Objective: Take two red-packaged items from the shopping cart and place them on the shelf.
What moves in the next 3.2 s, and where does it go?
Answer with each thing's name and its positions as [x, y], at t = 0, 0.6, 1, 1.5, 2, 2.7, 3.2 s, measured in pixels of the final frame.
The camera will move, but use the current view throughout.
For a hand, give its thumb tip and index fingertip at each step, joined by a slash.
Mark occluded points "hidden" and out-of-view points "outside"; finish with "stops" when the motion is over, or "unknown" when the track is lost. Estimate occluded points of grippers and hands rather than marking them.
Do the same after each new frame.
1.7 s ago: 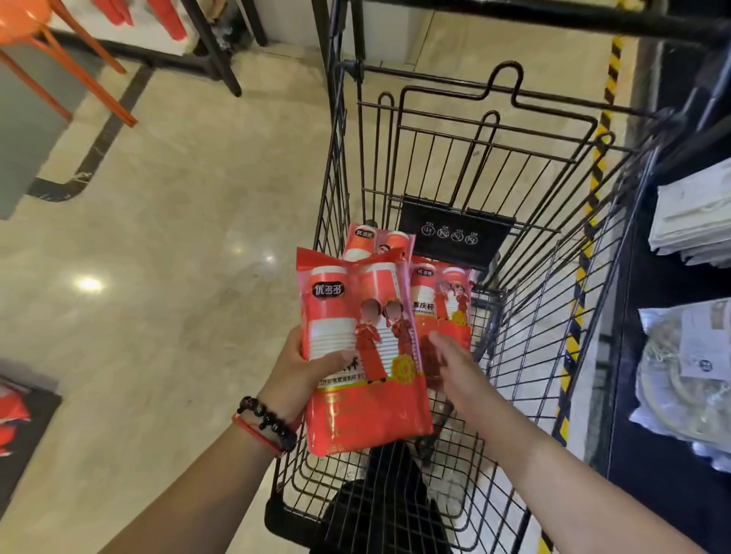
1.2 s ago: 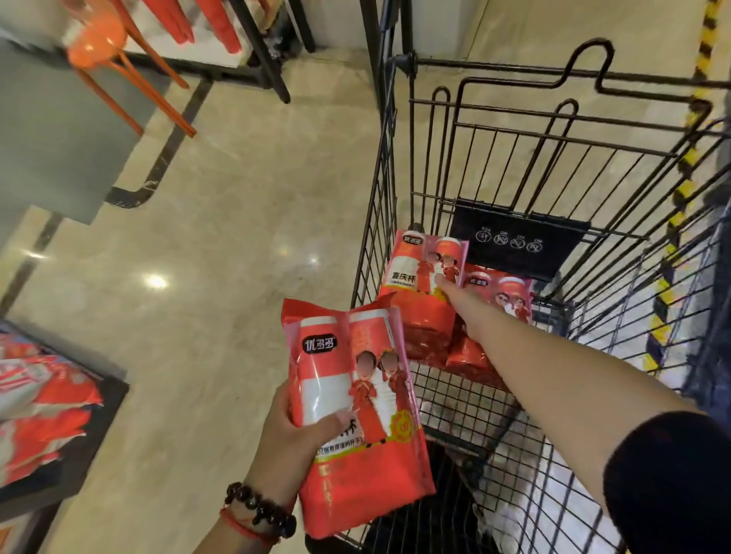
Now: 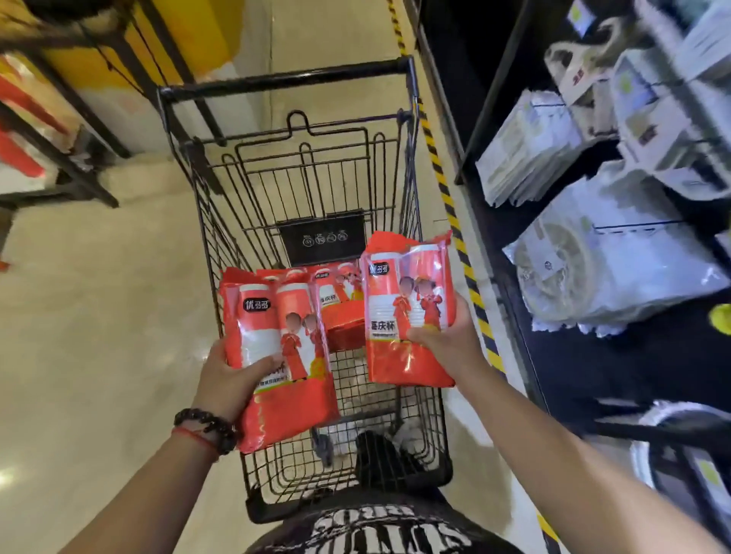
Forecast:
red pack of paper cups: [280, 356] outside outside hidden hidden hidden hidden
red pack of paper cups: [409, 308] outside hidden hidden hidden hidden hidden
left hand: [288, 362]/[263, 340] [388, 545]/[384, 490] outside unknown
right hand: [406, 334]/[435, 295] outside outside unknown

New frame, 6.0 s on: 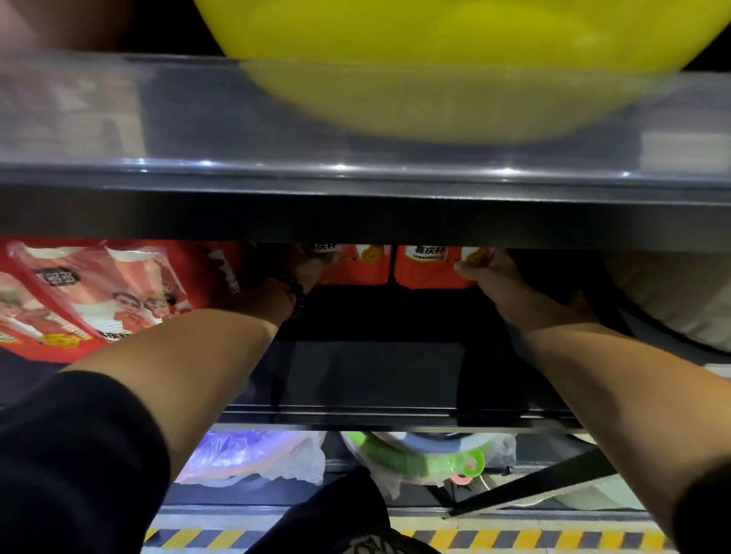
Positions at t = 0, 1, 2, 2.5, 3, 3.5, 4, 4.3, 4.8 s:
red pack of paper cups: [352, 263] [340, 241] stops
red pack of paper cups: [440, 265] [448, 248] stops
left hand: [351, 250]/[328, 251] [338, 453]/[347, 437] unknown
right hand: [452, 269]/[468, 259] [431, 446]/[419, 442] unknown

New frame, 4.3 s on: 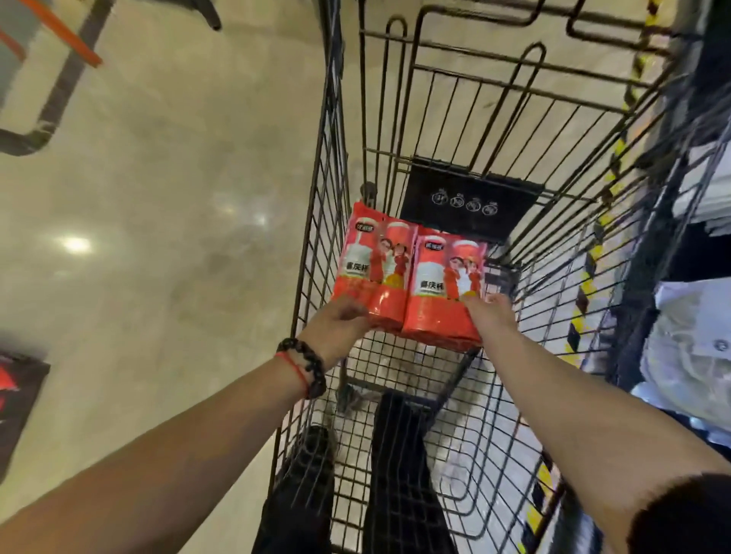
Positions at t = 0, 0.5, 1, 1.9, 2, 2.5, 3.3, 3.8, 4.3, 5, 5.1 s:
red pack of paper cups: [445, 286] [460, 303] [388, 325] [293, 328] [294, 330] [301, 372] [354, 478] outside outside outside hidden
red pack of paper cups: [376, 265] [376, 265] [376, 265] [394, 271] [399, 287] [441, 369] outside outside hidden hidden hidden
left hand: [386, 317]/[381, 316] [386, 324]/[382, 315] [384, 334]/[364, 301] [268, 344]/[252, 301] [268, 346]/[251, 304] [293, 400]/[265, 345] outside/[350, 502] outside unknown
right hand: [458, 291]/[471, 298] [461, 323]/[469, 325] [420, 373]/[409, 353] [374, 287]/[394, 292] [383, 305]/[403, 308] [431, 388]/[456, 379] outside outside unknown

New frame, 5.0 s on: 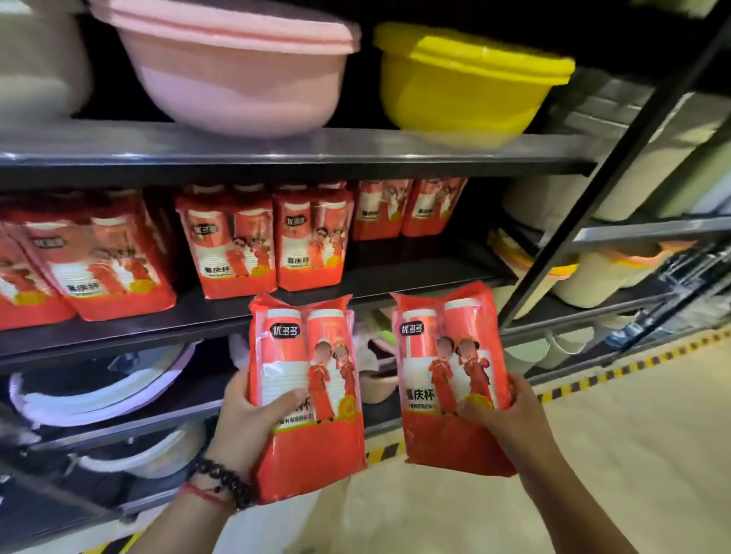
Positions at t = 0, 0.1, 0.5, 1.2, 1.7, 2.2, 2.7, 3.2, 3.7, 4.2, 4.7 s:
red pack of paper cups: [306, 395] [316, 357] [372, 290] [453, 233] [417, 221] [403, 219] [403, 218] [398, 220] [400, 224] [416, 211] [416, 211]
red pack of paper cups: [455, 379] [454, 346] [482, 283] [529, 220] [507, 218] [486, 216] [461, 217] [449, 220] [450, 221] [468, 206] [468, 206]
left hand: [312, 394]/[284, 367] [315, 363]/[294, 339] [366, 305]/[342, 288] [427, 250]/[394, 241] [401, 242]/[390, 227] [390, 233]/[377, 222] [389, 224]/[366, 212] [382, 227]/[361, 212] [378, 236]/[351, 229] [401, 298]/[408, 291] [394, 343]/[393, 345]
right hand: [459, 412]/[477, 372] [461, 384]/[480, 350] [486, 329]/[500, 310] [514, 259]/[510, 246] [498, 248]/[502, 237] [476, 244]/[484, 227] [460, 241]/[462, 222] [450, 233]/[451, 218] [452, 231]/[455, 225] [453, 281]/[456, 280] [421, 318]/[426, 318]

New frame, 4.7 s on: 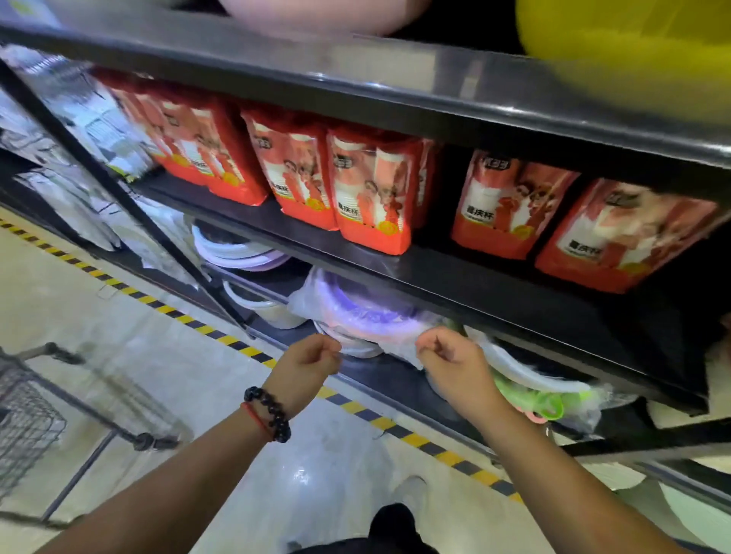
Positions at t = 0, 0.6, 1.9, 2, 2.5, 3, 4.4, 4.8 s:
left hand: [338, 357]/[342, 358] outside outside outside outside outside outside outside
right hand: [422, 353]/[418, 357] [70, 549]/[67, 546] outside outside outside outside outside outside

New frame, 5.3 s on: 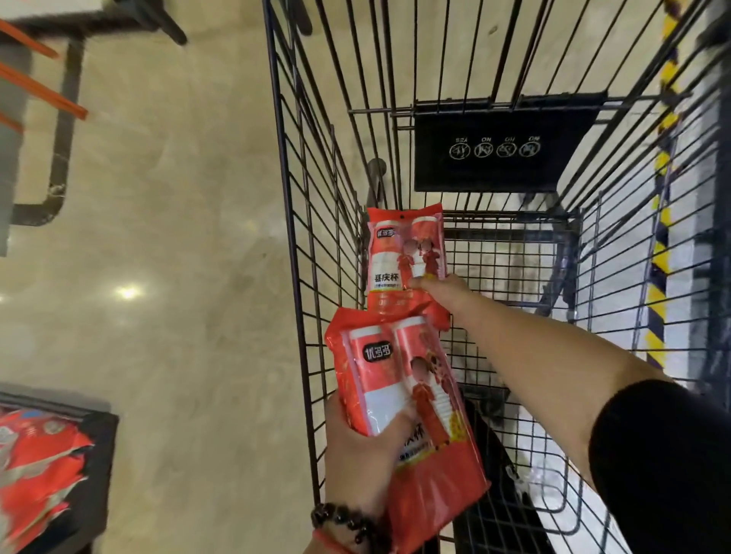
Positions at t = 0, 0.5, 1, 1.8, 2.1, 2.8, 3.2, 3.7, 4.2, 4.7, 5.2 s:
red pack of paper cups: [405, 423] [397, 409] [370, 405] outside outside hidden hidden hidden hidden hidden hidden
red pack of paper cups: [405, 260] [521, 329] [576, 379] outside hidden hidden hidden hidden hidden hidden hidden
left hand: [421, 411]/[370, 386] [417, 408]/[366, 382] [392, 463]/[337, 390] unknown
right hand: [405, 283]/[424, 285] [514, 345]/[540, 336] [609, 462]/[688, 420] unknown

